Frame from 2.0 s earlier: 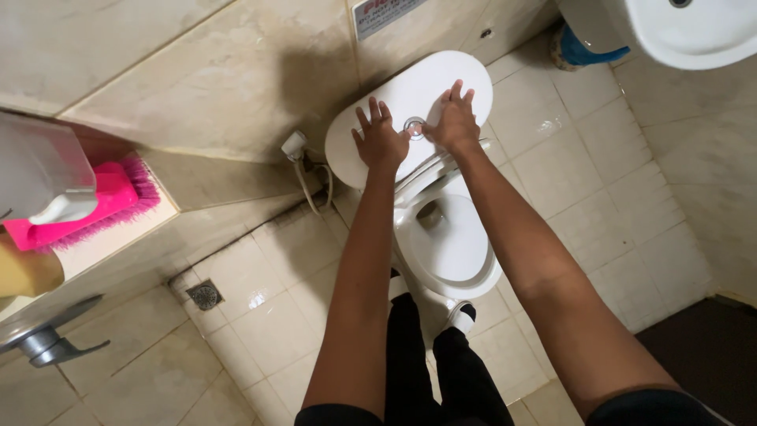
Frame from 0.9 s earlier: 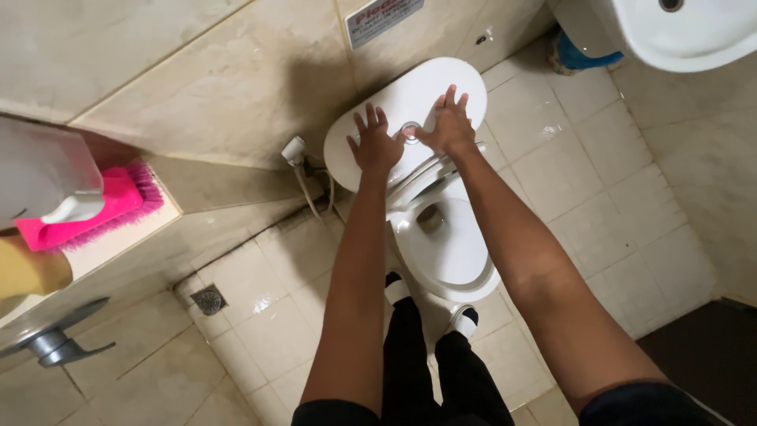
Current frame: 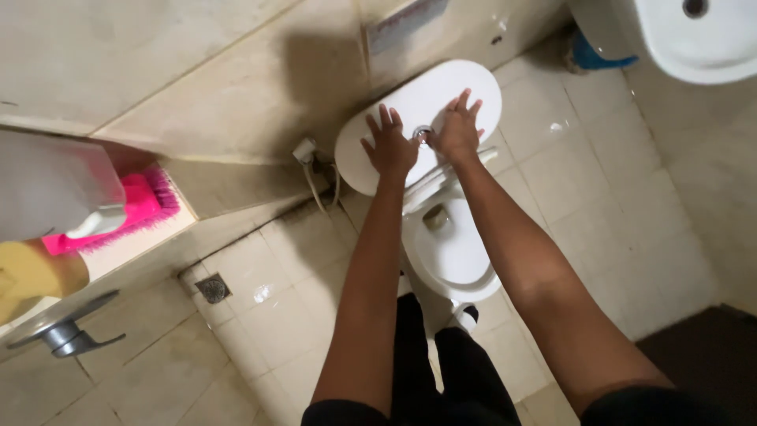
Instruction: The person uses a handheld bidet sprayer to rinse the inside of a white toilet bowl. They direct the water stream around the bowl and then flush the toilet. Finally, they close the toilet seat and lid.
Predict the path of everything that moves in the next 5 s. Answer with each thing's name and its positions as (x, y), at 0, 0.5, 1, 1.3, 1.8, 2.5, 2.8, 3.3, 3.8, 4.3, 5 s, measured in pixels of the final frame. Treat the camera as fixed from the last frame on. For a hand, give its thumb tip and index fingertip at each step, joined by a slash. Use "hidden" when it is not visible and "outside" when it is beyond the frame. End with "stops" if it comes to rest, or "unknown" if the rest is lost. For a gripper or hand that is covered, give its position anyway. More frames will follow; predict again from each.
white toilet seat: (440, 191) (440, 191) (440, 191) (440, 191) (440, 191) (447, 182) (450, 200) (460, 225) (471, 257) (479, 281) (485, 274)
left hand: (424, 137)/(390, 108) (422, 137)/(390, 107) (421, 138)/(389, 106) (419, 137)/(390, 104) (422, 135)/(395, 104) (442, 164)/(434, 136) (436, 189)/(430, 161) (441, 210)/(442, 188) (451, 246)/(456, 229) (464, 296)/(468, 259) (466, 298)/(482, 272)
right hand: (421, 141)/(457, 98) (420, 143)/(455, 98) (418, 142)/(455, 97) (422, 131)/(454, 95) (424, 133)/(459, 96) (454, 155)/(447, 120) (454, 184)/(445, 155) (462, 205)/(459, 186) (478, 240)/(475, 230) (485, 289)/(486, 272) (486, 298)/(500, 271)

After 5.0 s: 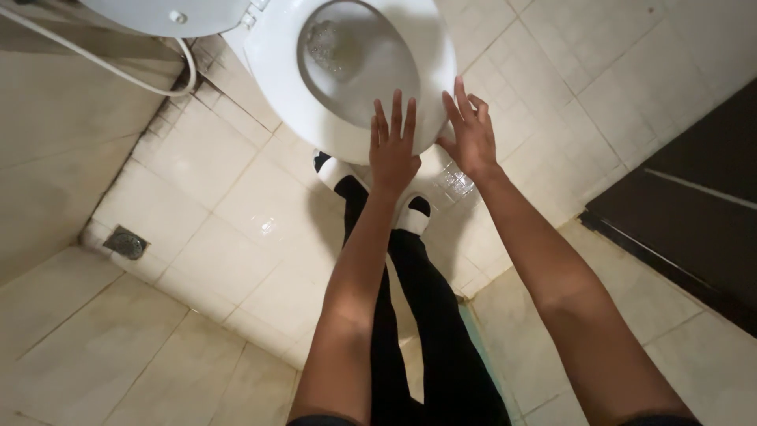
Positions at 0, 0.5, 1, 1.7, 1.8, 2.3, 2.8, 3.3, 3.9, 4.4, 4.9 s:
white toilet seat: (352, 65) (364, 77) (317, 183) (317, 183) (317, 183) (317, 183) (317, 183) (317, 183) (317, 183) (317, 183) hidden
white toilet lid: (172, 9) (172, 9) (172, 9) (172, 9) (172, 9) (172, 9) outside (235, 24) (273, 64) (287, 83) (286, 82)
left hand: (408, 151)/(411, 98) (404, 148)/(408, 100) (408, 150)/(394, 105) (313, 110)/(259, 57) (290, 100)/(228, 43) (247, 55)/outside (247, 48)/outside (252, 67)/(244, 19) (301, 104)/(282, 65) (340, 144)/(328, 82) (358, 153)/(351, 95)
right hand: (437, 142)/(444, 92) (431, 143)/(438, 95) (426, 143)/(432, 90) (375, 91)/(371, 21) (357, 77)/(347, 1) (296, 23)/outside outside (311, 24)/outside (353, 70)/(337, 43) (398, 114)/(386, 101) (410, 135)/(411, 96)

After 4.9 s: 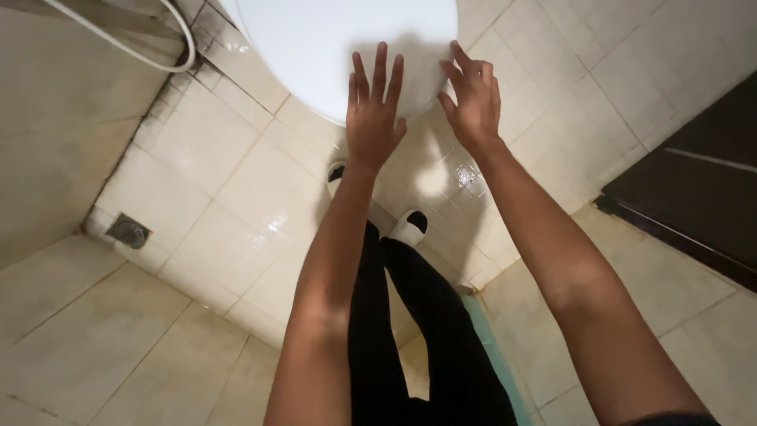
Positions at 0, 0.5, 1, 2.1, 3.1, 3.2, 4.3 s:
white toilet lid: (348, 39) (344, 41) (405, 121) stops
white handheld bidet sprayer: outside outside outside outside outside outside (91, 20)
left hand: (395, 116)/(399, 55) (395, 119)/(405, 61) (401, 132)/(381, 74) (200, 191)/(89, 135) (133, 109)/(7, 55) (130, 99)/outside (137, 54)/(109, 28)
right hand: (441, 101)/(445, 63) (440, 108)/(444, 69) (447, 124)/(456, 84) (412, 160)/(410, 88) (128, 43)/outside (121, 36)/outside (104, 17)/outside

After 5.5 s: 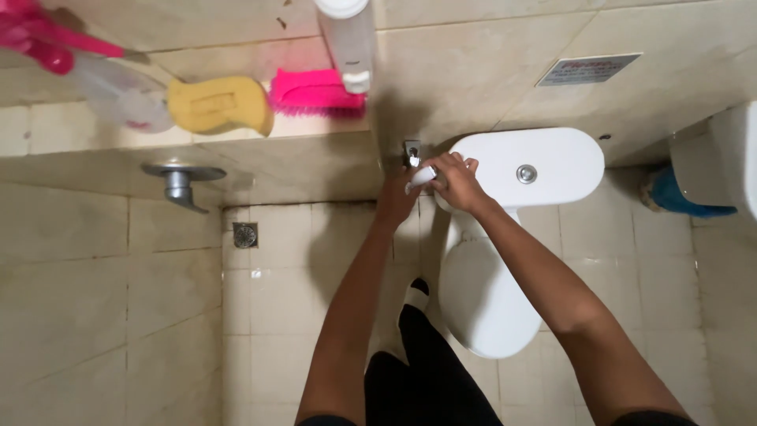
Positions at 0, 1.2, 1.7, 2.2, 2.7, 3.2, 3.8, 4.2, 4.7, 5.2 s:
white handheld bidet sprayer: (422, 178) (394, 343) (443, 353) (515, 378) (554, 394) outside outside outside outside outside
left hand: (423, 187)/(418, 168) (407, 353)/(386, 332) (455, 345)/(417, 330) (527, 370)/(484, 354) (574, 397)/(526, 376) outside/(542, 416) outside outside outside outside
right hand: (431, 185)/(423, 168) (397, 331)/(393, 300) (451, 353)/(435, 328) (517, 377)/(497, 352) (551, 388)/(532, 358) outside/(560, 411) outside outside outside/(596, 425) outside/(606, 416)

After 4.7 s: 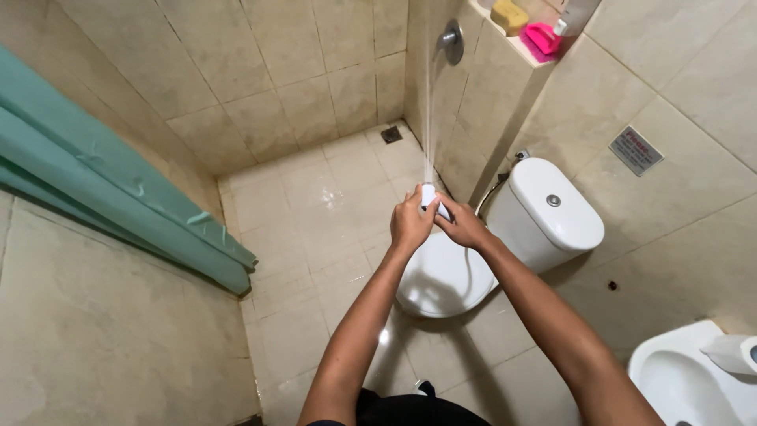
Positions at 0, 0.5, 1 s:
white handheld bidet sprayer: (429, 198) (437, 204) (449, 209)
left hand: (439, 200)/(419, 184) (447, 206)/(427, 192) (456, 215)/(439, 196)
right hand: (431, 216)/(431, 191) (439, 222)/(436, 200) (449, 226)/(446, 206)

